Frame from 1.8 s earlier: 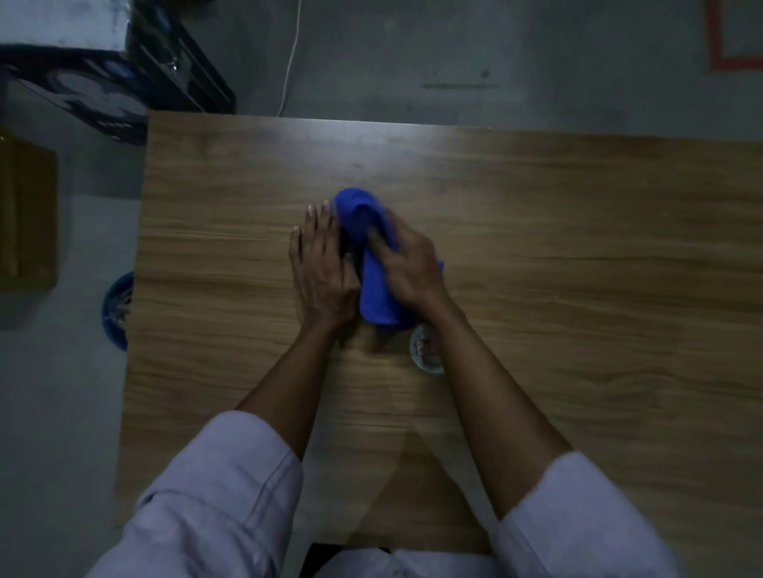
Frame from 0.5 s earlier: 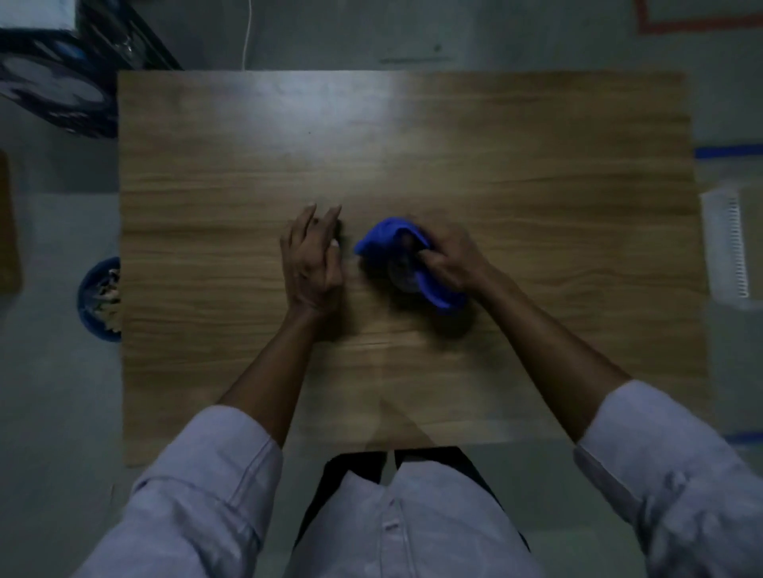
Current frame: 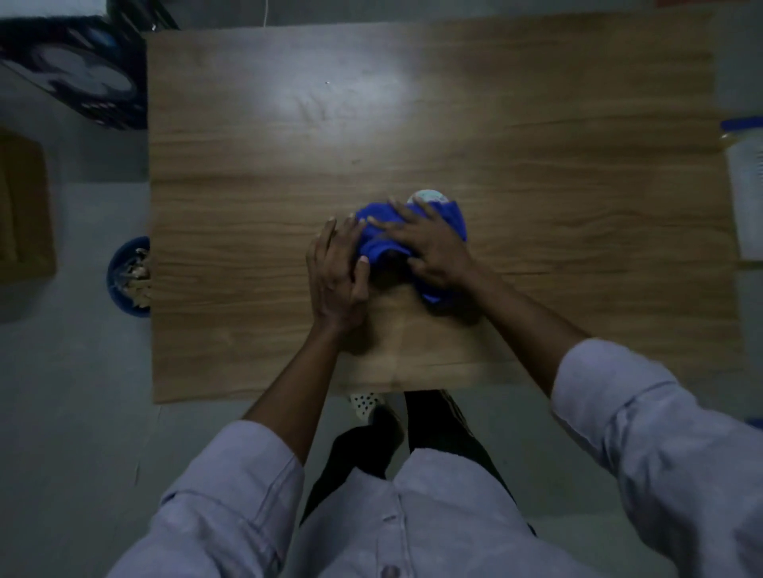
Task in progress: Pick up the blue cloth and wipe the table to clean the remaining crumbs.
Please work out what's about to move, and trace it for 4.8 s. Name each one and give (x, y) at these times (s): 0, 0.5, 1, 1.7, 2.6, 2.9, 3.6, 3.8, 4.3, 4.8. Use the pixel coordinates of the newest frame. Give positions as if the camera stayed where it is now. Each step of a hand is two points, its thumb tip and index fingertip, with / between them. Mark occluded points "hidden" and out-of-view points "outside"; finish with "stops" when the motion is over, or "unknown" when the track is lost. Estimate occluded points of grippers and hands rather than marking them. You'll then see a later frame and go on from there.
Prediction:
blue cloth: (415, 242) (417, 267) (402, 450) (389, 335) (364, 346) (363, 275) (364, 205) (317, 192) (370, 170) (381, 167)
left hand: (363, 258)/(362, 227) (341, 322)/(350, 300) (323, 355)/(339, 337) (304, 338)/(298, 316) (284, 328)/(272, 302) (296, 306)/(278, 283) (294, 224)/(287, 202) (285, 218)/(279, 201) (306, 188)/(289, 159) (304, 187)/(284, 148)
right hand: (409, 266)/(377, 226) (407, 281)/(386, 250) (388, 425)/(397, 440) (374, 326)/(386, 282) (317, 353)/(332, 304) (319, 270)/(345, 225) (328, 198)/(343, 156) (280, 204)/(281, 160) (335, 163)/(347, 123) (345, 164)/(350, 124)

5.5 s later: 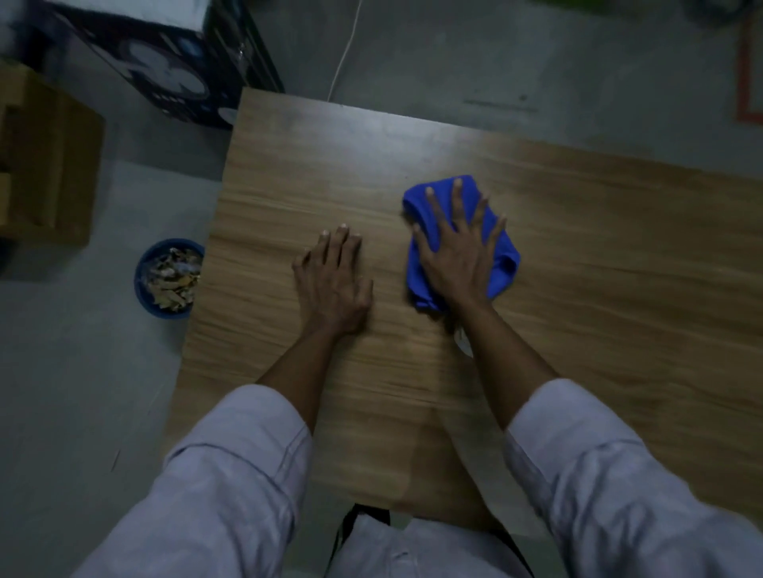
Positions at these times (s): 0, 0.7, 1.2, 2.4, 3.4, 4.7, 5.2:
blue cloth: (457, 242) (448, 178) (482, 202) (396, 275) (368, 424) (372, 436) (380, 449)
left hand: (362, 280)/(353, 240) (360, 212)/(350, 164) (359, 210)/(350, 163) (359, 274)/(373, 247) (302, 444)/(319, 418) (300, 416)/(290, 365) (298, 408)/(284, 358)
right hand: (419, 229)/(435, 193) (414, 165)/(434, 128) (449, 185)/(474, 151) (359, 314)/(358, 280) (331, 467)/(328, 441) (371, 426)/(393, 390) (354, 453)/(376, 411)

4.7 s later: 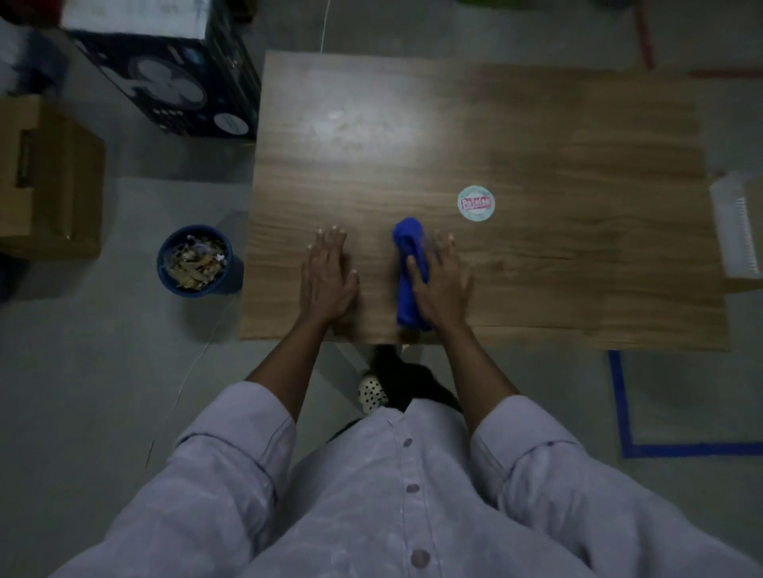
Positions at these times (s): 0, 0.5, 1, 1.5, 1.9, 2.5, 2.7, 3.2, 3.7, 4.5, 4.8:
blue cloth: (412, 273) (418, 295) (367, 291) (386, 217) (408, 229) (396, 190) (406, 161) (392, 176) (387, 159) (403, 120) (361, 139)
left hand: (353, 273)/(340, 234) (349, 272)/(331, 240) (330, 257)/(326, 240) (348, 222)/(328, 198) (347, 202)/(332, 179) (356, 168)/(334, 143) (352, 165)/(335, 138) (347, 156)/(332, 139) (335, 129)/(329, 134) (336, 134)/(327, 107) (331, 137)/(326, 117)
right hand: (412, 258)/(422, 238) (397, 306)/(410, 263) (338, 304)/(334, 263) (358, 216)/(368, 185) (381, 230)/(389, 196) (372, 189)/(378, 157) (381, 154)/(393, 128) (374, 175)/(380, 142) (368, 162)/(369, 129) (383, 117)/(392, 89) (344, 139)/(345, 113)

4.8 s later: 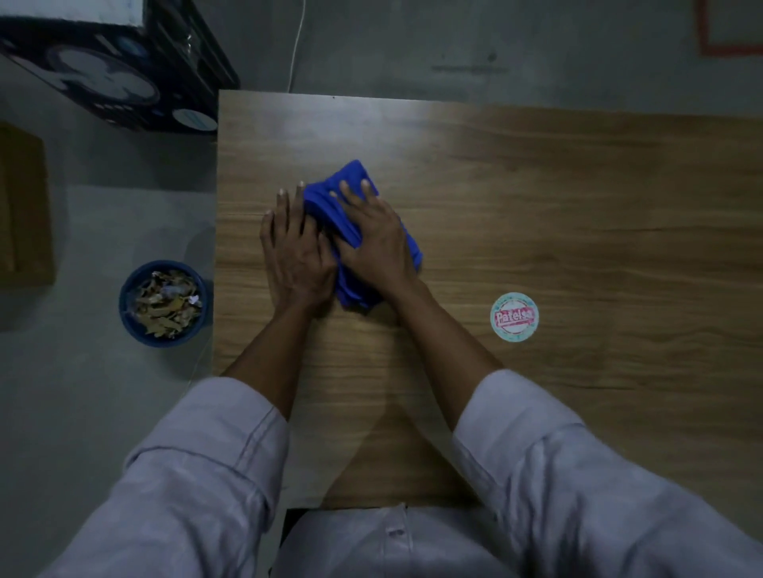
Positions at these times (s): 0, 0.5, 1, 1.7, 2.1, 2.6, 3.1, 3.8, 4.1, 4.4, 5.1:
blue cloth: (360, 234) (365, 212) (411, 147) (320, 137) (352, 140) (364, 319) (330, 355) (361, 218) (349, 249) (358, 208) (377, 207)
left hand: (319, 231)/(311, 198) (319, 225)/(301, 186) (321, 226)/(305, 187) (317, 227)/(305, 204) (305, 228)/(305, 213) (289, 330)/(283, 291) (293, 374)/(277, 330) (288, 248)/(271, 216) (291, 251)/(276, 205) (296, 247)/(279, 205) (287, 246)/(278, 214)
right hand: (338, 238)/(337, 194) (342, 218)/(345, 170) (376, 136)/(409, 96) (290, 144)/(300, 99) (344, 160)/(325, 122) (362, 303)/(345, 290) (330, 376)/(300, 342) (339, 223)/(352, 175) (339, 273)/(327, 224) (350, 222)/(337, 171) (339, 208)/(361, 160)

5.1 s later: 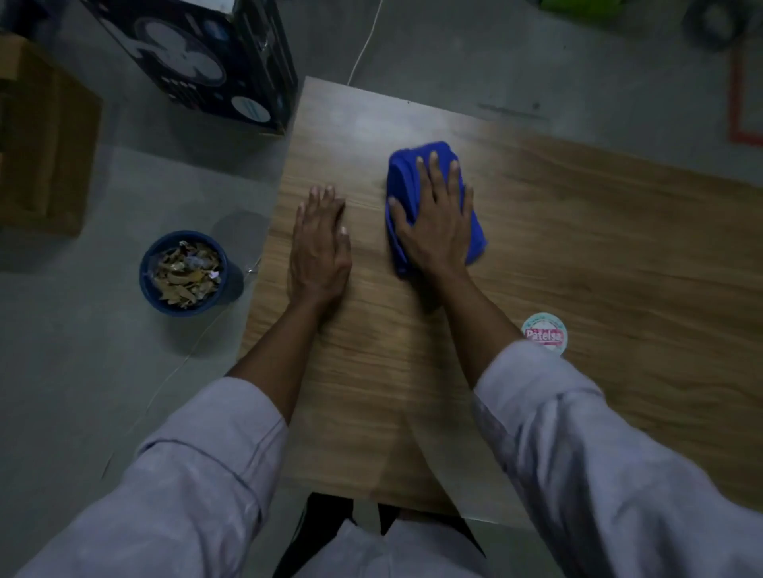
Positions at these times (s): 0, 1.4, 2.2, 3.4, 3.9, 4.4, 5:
blue cloth: (432, 207) (393, 349) (388, 383) (328, 513) (312, 475) (344, 450) (303, 440)
left hand: (341, 227)/(338, 196) (329, 354)/(318, 309) (308, 408)/(301, 358) (273, 461)/(273, 415) (264, 473)/(259, 426) (226, 475)/(230, 432) (157, 445)/(193, 419)
right hand: (396, 201)/(426, 161) (380, 372)/(354, 317) (387, 403)/(355, 347) (321, 542)/(294, 499) (294, 492)/(281, 438) (322, 475)/(328, 414) (292, 465)/(296, 408)

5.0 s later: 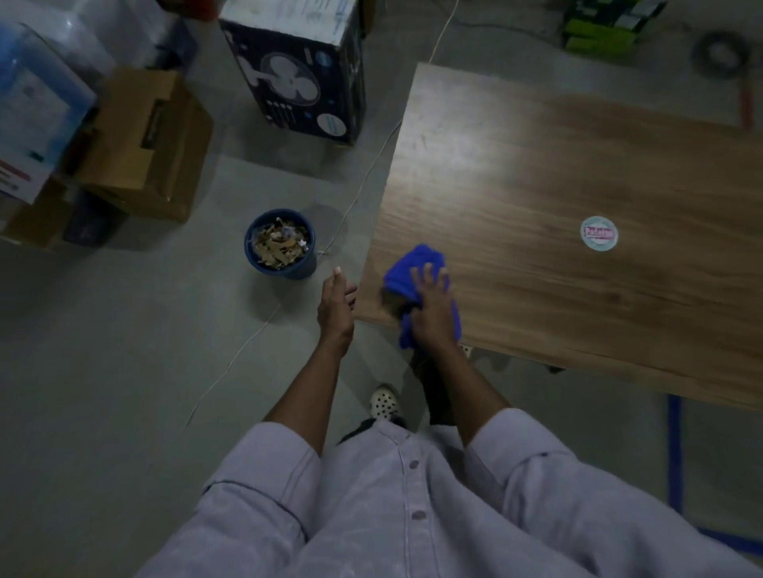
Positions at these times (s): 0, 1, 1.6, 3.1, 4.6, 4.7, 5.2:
blue cloth: (423, 292) (402, 294) (436, 253) (472, 169) (436, 102) (413, 105) (454, 81)
left hand: (338, 266)/(347, 271) (354, 265)/(365, 265) (377, 231)/(375, 228) (402, 126)/(401, 141) (408, 99)/(409, 114) (409, 97)/(406, 116) (397, 99)/(409, 114)
right hand: (415, 309)/(418, 270) (376, 312)/(376, 277) (415, 270)/(421, 232) (446, 178)/(462, 147) (419, 116)/(426, 83) (396, 112)/(398, 90) (430, 83)/(445, 62)

